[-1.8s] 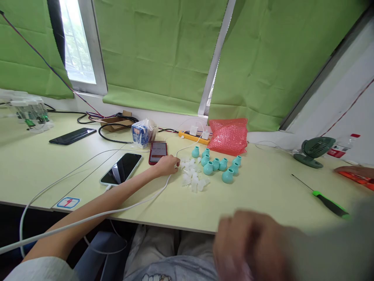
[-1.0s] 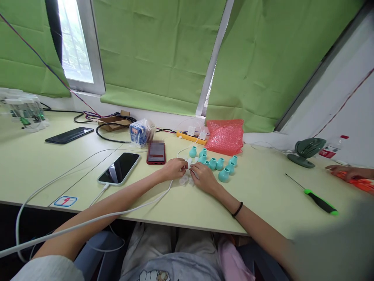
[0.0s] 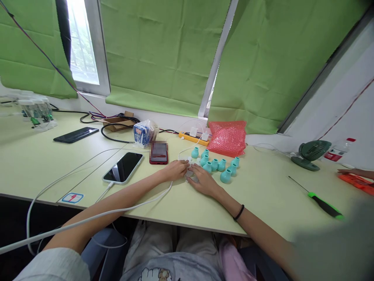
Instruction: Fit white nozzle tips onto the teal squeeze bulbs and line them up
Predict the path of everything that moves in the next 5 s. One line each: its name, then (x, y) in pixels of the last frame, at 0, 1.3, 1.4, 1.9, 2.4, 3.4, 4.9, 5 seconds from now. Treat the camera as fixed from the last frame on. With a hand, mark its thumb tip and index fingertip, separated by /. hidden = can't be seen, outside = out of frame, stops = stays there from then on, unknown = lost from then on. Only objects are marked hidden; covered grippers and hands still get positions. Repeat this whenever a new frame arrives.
left hand: (186, 170)/(191, 168) (188, 184)/(191, 181) (187, 184)/(190, 181) (186, 178)/(192, 178) (192, 176)/(193, 173) (193, 170)/(193, 170) (188, 171)/(195, 170) (188, 172)/(195, 170)
right hand: (189, 179)/(187, 169) (198, 179)/(196, 178) (200, 185)/(196, 183) (205, 181)/(201, 177) (200, 179)/(199, 174) (196, 173)/(192, 171) (194, 170)/(194, 167) (194, 171)/(194, 167)

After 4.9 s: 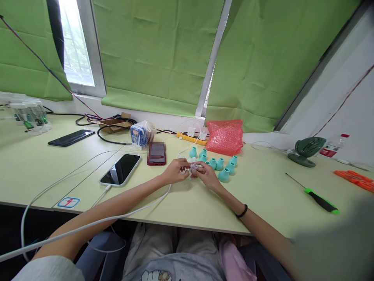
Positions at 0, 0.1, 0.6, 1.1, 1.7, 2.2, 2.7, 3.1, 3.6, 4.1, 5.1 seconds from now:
teal squeeze bulb: hidden hidden hidden (205, 167) (193, 180) (191, 180) (191, 180) (191, 180) (191, 180) (191, 180) (180, 168)
white nozzle tip: (195, 168) (194, 168) (189, 169) (188, 170) (187, 165) (193, 167) (198, 163) (198, 165) (198, 165) (201, 162) (197, 168)
left hand: (187, 172)/(193, 170) (186, 172)/(193, 170) (193, 173)/(192, 168) (191, 173)/(193, 166) (190, 168)/(188, 162) (191, 169)/(191, 166) (195, 172)/(194, 158) (195, 168)/(196, 165) (195, 170)/(198, 164) (196, 176)/(194, 164) (186, 168)/(189, 167)
right hand: (193, 170)/(192, 167) (192, 171)/(192, 167) (194, 169)/(194, 166) (205, 165)/(207, 161) (196, 176)/(195, 171) (194, 171)/(194, 164) (199, 167)/(201, 158) (200, 166)/(200, 161) (199, 167)/(196, 161) (202, 164)/(200, 159) (195, 171)/(195, 165)

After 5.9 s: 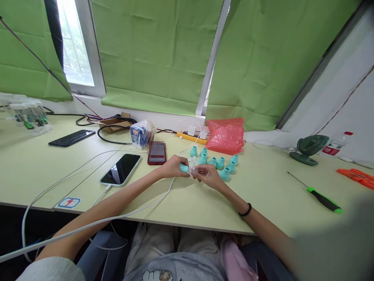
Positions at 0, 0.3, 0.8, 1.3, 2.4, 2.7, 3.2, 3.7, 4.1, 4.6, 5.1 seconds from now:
white nozzle tip: (193, 170) (193, 171) (194, 171) (201, 163) (194, 172) (196, 171) (199, 166) (196, 170) (194, 171) (196, 168) (198, 169)
left hand: (189, 177)/(188, 170) (190, 176)/(189, 170) (189, 172)/(190, 168) (191, 170)/(190, 165) (190, 176)/(190, 173) (189, 174)/(191, 174) (190, 168)/(192, 170) (190, 172)/(190, 174) (189, 174)/(191, 172) (193, 173)/(193, 167) (194, 173)/(194, 168)
right hand: (192, 174)/(191, 174) (194, 171)/(193, 175) (195, 169)/(194, 174) (200, 162)/(199, 162) (198, 176)/(193, 172) (198, 176)/(194, 168) (203, 170)/(198, 166) (199, 174)/(195, 168) (197, 175)/(193, 171) (200, 169)/(196, 168) (201, 170)/(197, 170)

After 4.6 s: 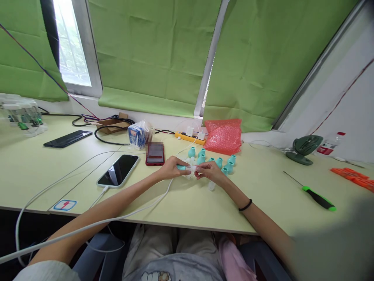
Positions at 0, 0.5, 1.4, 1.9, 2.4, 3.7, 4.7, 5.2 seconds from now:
teal squeeze bulb: (181, 168) (184, 170) (184, 169) (184, 169) (217, 167) (244, 171) stops
white nozzle tip: (194, 169) (196, 169) (196, 167) (195, 165) (226, 156) hidden (251, 159) (251, 159)
left hand: (191, 173)/(191, 167) (193, 173)/(193, 168) (192, 171)/(194, 165) (194, 171)/(192, 164) (188, 161)/(191, 160) (184, 171)/(187, 169) (190, 181)/(188, 180) (190, 177)/(187, 179)
right hand: (198, 169)/(194, 169) (199, 171)/(195, 170) (199, 165)/(198, 169) (200, 164)/(197, 167) (230, 149)/(229, 156) (249, 149)/(252, 150) (192, 175)/(189, 172) (195, 175)/(195, 173)

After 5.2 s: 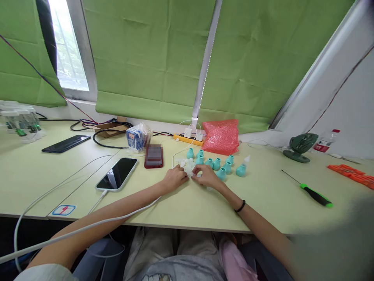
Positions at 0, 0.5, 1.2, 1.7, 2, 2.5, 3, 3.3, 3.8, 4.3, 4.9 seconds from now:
left hand: (189, 178)/(185, 180) (188, 175)/(190, 175) (189, 178)/(191, 175) (188, 178)/(191, 177) (188, 176)/(190, 175) (188, 178)/(190, 176) (188, 179)/(189, 175) (188, 179)/(186, 176) (187, 178)/(186, 174) (187, 179)/(189, 174) (189, 182)/(190, 176)
right hand: (193, 176)/(193, 175) (193, 178)/(191, 176) (192, 180)/(191, 178) (192, 180)/(189, 176) (192, 179)/(189, 175) (192, 179)/(188, 175) (191, 180)/(190, 178) (190, 180)/(189, 176) (191, 178)/(191, 180) (190, 178)/(195, 184) (215, 162)/(223, 164)

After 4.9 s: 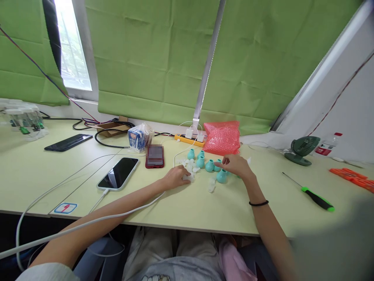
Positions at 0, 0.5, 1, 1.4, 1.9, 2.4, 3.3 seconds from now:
teal squeeze bulb: (221, 176) (209, 164) (188, 182) (188, 182) (189, 176) (183, 165) (178, 171)
white nozzle tip: (190, 178) (189, 165) (193, 169) (195, 168) (199, 168) (199, 166) (190, 175)
left hand: (190, 182)/(191, 176) (190, 167)/(189, 161) (194, 171)/(194, 165) (194, 170)/(196, 166) (193, 174)/(192, 171) (189, 168)/(187, 162) (184, 179)/(185, 173)
right hand: (216, 163)/(224, 165) (214, 161)/(217, 158) (190, 177)/(192, 163) (193, 174)/(192, 165) (197, 168)/(197, 164) (197, 169)/(197, 162) (190, 179)/(187, 173)

